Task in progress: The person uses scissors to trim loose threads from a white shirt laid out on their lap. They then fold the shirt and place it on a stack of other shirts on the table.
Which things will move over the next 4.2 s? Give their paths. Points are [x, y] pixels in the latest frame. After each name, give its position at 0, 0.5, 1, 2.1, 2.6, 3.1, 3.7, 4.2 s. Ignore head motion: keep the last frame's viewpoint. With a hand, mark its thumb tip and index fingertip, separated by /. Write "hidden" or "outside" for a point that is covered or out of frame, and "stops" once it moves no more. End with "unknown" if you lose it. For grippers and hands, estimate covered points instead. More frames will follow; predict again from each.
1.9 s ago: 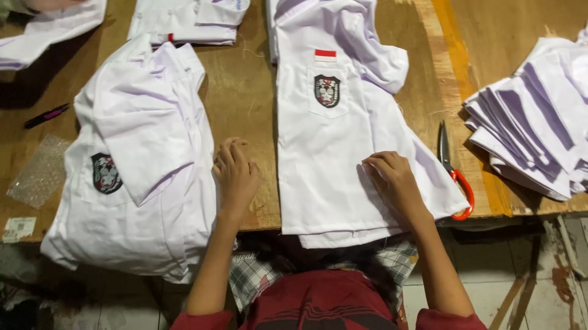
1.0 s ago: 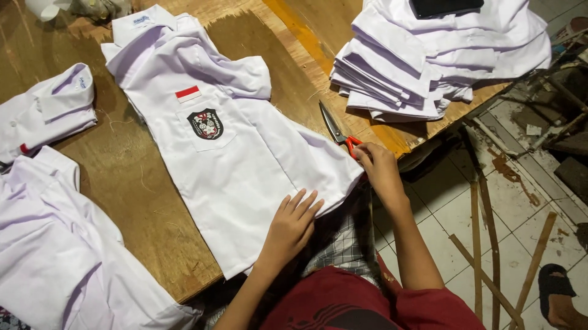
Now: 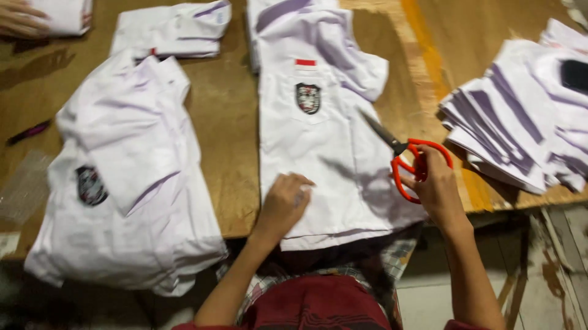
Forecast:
red-handled scissors: [404, 150] [327, 148] [330, 142] [328, 138] stops
left hand: [309, 191]/[313, 187] [273, 158]/[271, 152] [272, 151]/[270, 152] [269, 148]/[272, 147] stops
right hand: [399, 179]/[419, 149] [333, 168]/[337, 145] [342, 164]/[341, 135] [340, 144]/[339, 128] [335, 151]/[334, 129] [326, 151]/[330, 129] [328, 150]/[330, 130] [335, 150]/[336, 132]

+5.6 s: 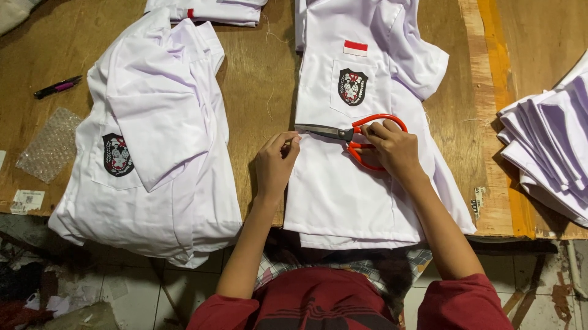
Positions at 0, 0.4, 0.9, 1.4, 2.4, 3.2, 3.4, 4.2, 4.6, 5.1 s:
red-handled scissors: [351, 136] [351, 136] [361, 158] [356, 173] [350, 172] [348, 169] stops
left hand: [296, 139]/[298, 140] [294, 139]/[296, 140] [289, 141]/[293, 142] [276, 154]/[278, 157] stops
right hand: [363, 142]/[368, 139] [366, 147]/[368, 137] [370, 172]/[372, 153] [358, 207]/[364, 165] [362, 186]/[360, 164] [361, 182]/[357, 162] [360, 182]/[361, 164] [360, 183]/[365, 168] [360, 181]/[362, 167] [360, 182]/[358, 164]

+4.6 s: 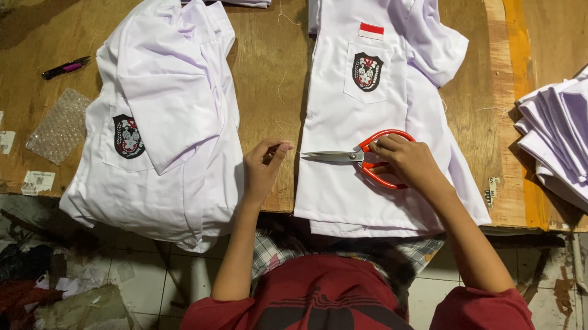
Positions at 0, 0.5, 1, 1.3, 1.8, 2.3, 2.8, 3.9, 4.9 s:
red-handled scissors: [361, 157] [359, 156] [358, 156] [358, 155] [358, 155] [359, 156] [385, 152] [481, 154] [484, 136]
left hand: [286, 141]/[289, 144] [285, 142]/[288, 144] [285, 142]/[287, 144] [285, 143]/[289, 145] [283, 142]/[286, 144] [283, 142]/[287, 144] [277, 138]/[279, 139] [274, 139]/[276, 136] [326, 213]/[364, 210]
right hand: [372, 170]/[375, 155] [372, 170]/[371, 152] [371, 169]/[369, 151] [371, 169]/[370, 154] [372, 167]/[370, 152] [372, 168]/[370, 152] [394, 169]/[397, 149] [475, 164]/[489, 157] [479, 147]/[493, 159]

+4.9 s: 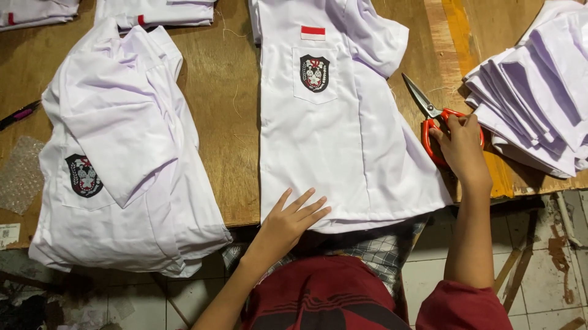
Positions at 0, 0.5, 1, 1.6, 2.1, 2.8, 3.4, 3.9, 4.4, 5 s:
white short-sleeved shirt with badge: [335, 110] [335, 110] [335, 110] [335, 110] [335, 110] [335, 110] [335, 110] [333, 106] [332, 130] [347, 152]
left hand: [294, 217]/[328, 208] [298, 233]/[324, 214] [325, 208]/[327, 203] [381, 135]/[385, 105] [380, 133]/[377, 105] [346, 154]/[343, 123] [297, 197]/[296, 180] [269, 100]/[246, 90] [276, 62]/[277, 70] [201, 101]/[212, 100]
right hand: [432, 128]/[447, 137] [430, 136]/[442, 140] [425, 138]/[436, 131] [380, 106]/[383, 94] [393, 88]/[393, 88] [345, 142]/[340, 118] [319, 184]/[314, 174] [307, 220]/[289, 206] [332, 251]/[308, 232] [453, 214]/[448, 190]

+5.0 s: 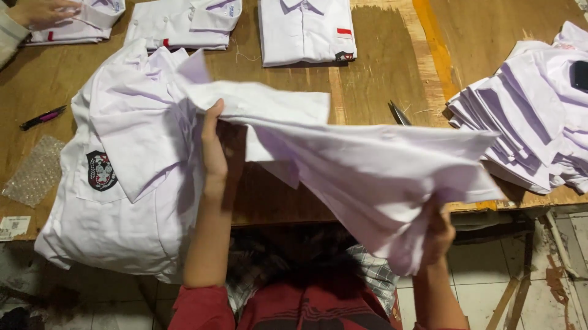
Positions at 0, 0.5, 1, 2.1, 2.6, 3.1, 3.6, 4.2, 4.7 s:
white short-sleeved shirt with badge: [345, 156] [312, 143] [314, 158] [312, 150] [304, 146] [305, 152] [297, 153] [292, 153] [296, 158]
left hand: [222, 102]/[230, 102] [280, 3]/[274, 26] [332, 94]/[325, 96] [220, 140]/[226, 133] [166, 155]/[181, 135] [239, 138]/[232, 108] [273, 112]/[249, 110] [242, 118]/[239, 126] [223, 122]/[211, 117]
right hand: [439, 212]/[434, 190] [417, 201]/[406, 182] [371, 242]/[368, 252] [350, 144]/[355, 138] [364, 152]/[356, 148] [338, 165]/[343, 157] [305, 139]/[311, 117] [269, 94]/[264, 83] [282, 83]/[283, 90]

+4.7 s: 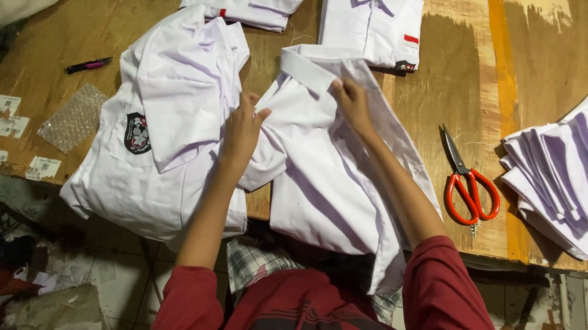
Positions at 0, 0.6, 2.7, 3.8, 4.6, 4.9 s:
white short-sleeved shirt with badge: [331, 160] [344, 158] [406, 149] [355, 158] [365, 159] [375, 155]
left hand: [268, 110]/[257, 102] [309, 77]/[283, 88] [369, 55]/[293, 34] [393, 109]/[386, 99] [413, 83]/[408, 82] [425, 69]/[437, 74]
right hand: [335, 80]/[333, 87] [367, 96]/[395, 78] [582, 97]/outside [424, 103]/[436, 89] [432, 239]/[437, 219] [419, 255]/[406, 218]

